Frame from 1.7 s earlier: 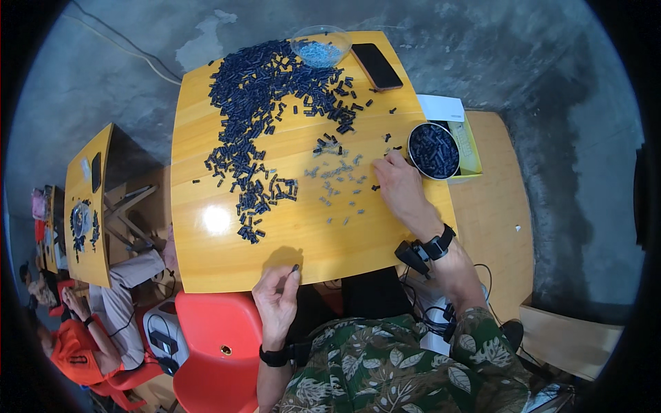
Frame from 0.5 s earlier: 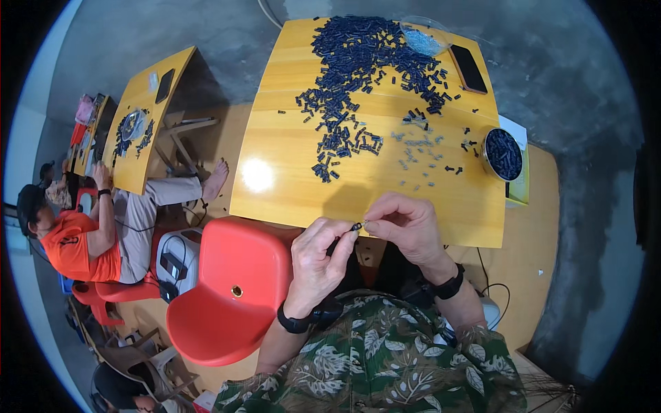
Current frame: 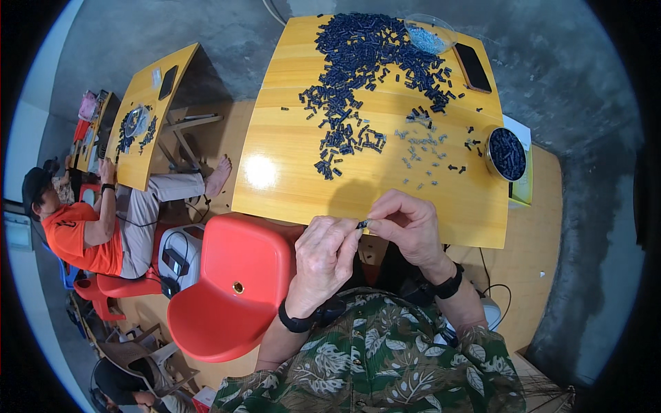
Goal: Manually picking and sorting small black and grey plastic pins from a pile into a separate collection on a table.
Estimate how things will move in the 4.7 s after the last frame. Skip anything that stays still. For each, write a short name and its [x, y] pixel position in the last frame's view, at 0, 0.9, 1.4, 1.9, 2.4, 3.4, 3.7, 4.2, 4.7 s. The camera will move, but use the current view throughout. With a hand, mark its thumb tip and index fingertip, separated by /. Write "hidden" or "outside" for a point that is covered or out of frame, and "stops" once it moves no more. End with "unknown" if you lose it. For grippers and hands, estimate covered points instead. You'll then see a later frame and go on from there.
black plastic sleeve: [360, 225] [364, 232] [343, 226] [336, 223] [343, 223] [363, 228] [362, 228] [362, 227] [351, 225]
small grey pin: [365, 224] [352, 225] [346, 225] [339, 220] [346, 222] hidden hidden hidden hidden
black plastic cap piece: hidden hidden hidden [335, 152] [360, 196] [371, 225] [368, 226] [368, 225] [356, 222]
left hand: [356, 229]/[356, 223] [359, 236]/[360, 231] [340, 230]/[337, 227] [333, 227]/[331, 222] [339, 227]/[338, 221] [359, 232]/[358, 227] [358, 233]/[358, 227] [358, 232]/[358, 226] [348, 230]/[347, 222]
right hand: [371, 223]/[373, 218] [372, 231]/[372, 226] [356, 185]/[357, 186] [344, 170]/[342, 166] [363, 195]/[359, 191] [379, 225]/[377, 222] [376, 226]/[375, 223] [377, 219]/[371, 221] [370, 215]/[361, 217]

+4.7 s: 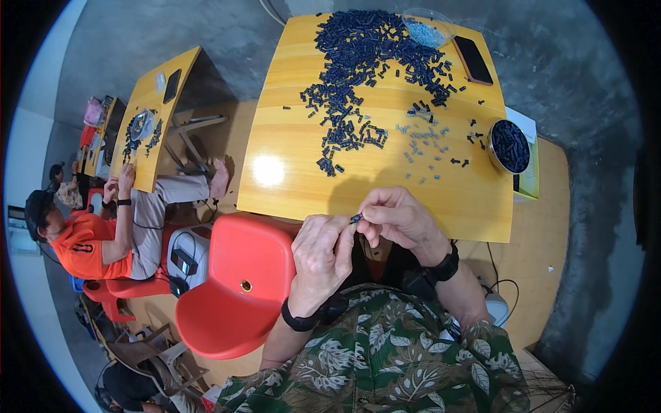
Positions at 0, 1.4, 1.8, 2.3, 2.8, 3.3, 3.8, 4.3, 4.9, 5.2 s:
black plastic sleeve: hidden hidden hidden hidden hidden hidden hidden hidden [351, 171] [357, 216]
left hand: [350, 225]/[349, 217] [366, 236]/[364, 231] [373, 237]/[368, 231] [374, 239]/[370, 234] [372, 237]/[372, 229] [335, 217]/[333, 205] [345, 215]/[342, 204] [341, 219]/[344, 211] [344, 219]/[346, 208] [348, 222]/[350, 207]
right hand: [371, 209]/[362, 212] [364, 232]/[355, 239] [364, 229]/[354, 237] [370, 236]/[354, 235] [372, 231]/[364, 237] [511, 142]/[513, 143] [506, 145]/[509, 144] [369, 156]/[370, 158] [351, 174]/[353, 172] [361, 219]/[362, 214]

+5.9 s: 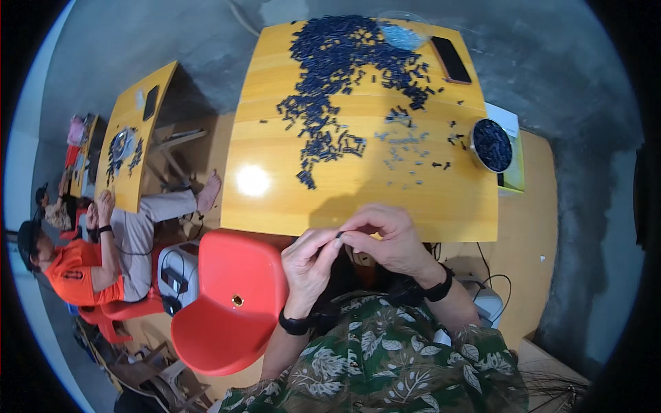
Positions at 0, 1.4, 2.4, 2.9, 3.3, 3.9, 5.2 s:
small grey pin: hidden hidden hidden hidden [388, 211] [342, 229] [340, 233]
right hand: [348, 235]/[345, 231] [456, 170]/[460, 141] [451, 160]/[450, 155] [444, 152]/[442, 149] [396, 207]/[389, 204] [357, 227]/[347, 224] [349, 237]/[347, 230]

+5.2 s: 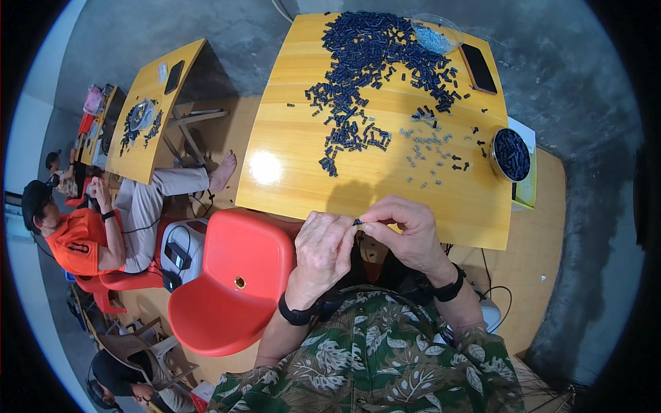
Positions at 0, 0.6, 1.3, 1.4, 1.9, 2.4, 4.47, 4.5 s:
black plastic sleeve: [356, 222] [350, 220] [339, 215] [340, 215] [351, 220] [363, 223] stops
small grey pin: [359, 221] [353, 218] [341, 213] [342, 213] [354, 219] [366, 222] hidden hidden
left hand: [352, 226]/[351, 223] [348, 224]/[346, 220] [337, 218]/[335, 214] [338, 219]/[335, 215] [350, 224]/[348, 218] [359, 228]/[359, 222] stops
right hand: [368, 226]/[366, 219] [357, 204]/[359, 204] [357, 154]/[359, 152] [357, 154]/[359, 151] [373, 212]/[366, 206] [381, 221]/[378, 213] [380, 200]/[371, 209] [381, 199]/[371, 210]

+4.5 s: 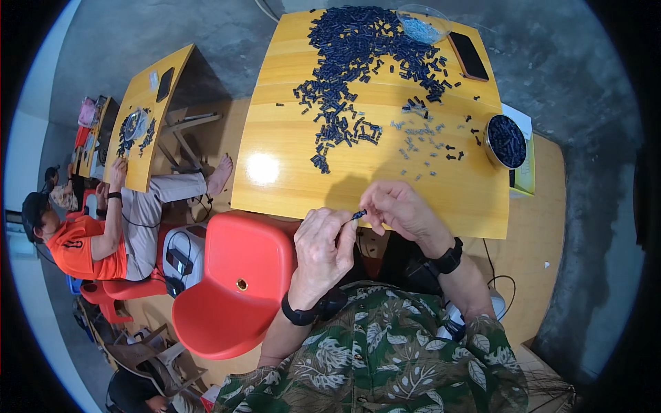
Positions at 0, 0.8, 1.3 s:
left hand: [351, 223]/[350, 221] [355, 231]/[355, 222] [362, 232]/[358, 226]
right hand: [373, 193]/[364, 204] [361, 218]/[355, 226] [352, 225]/[349, 231]

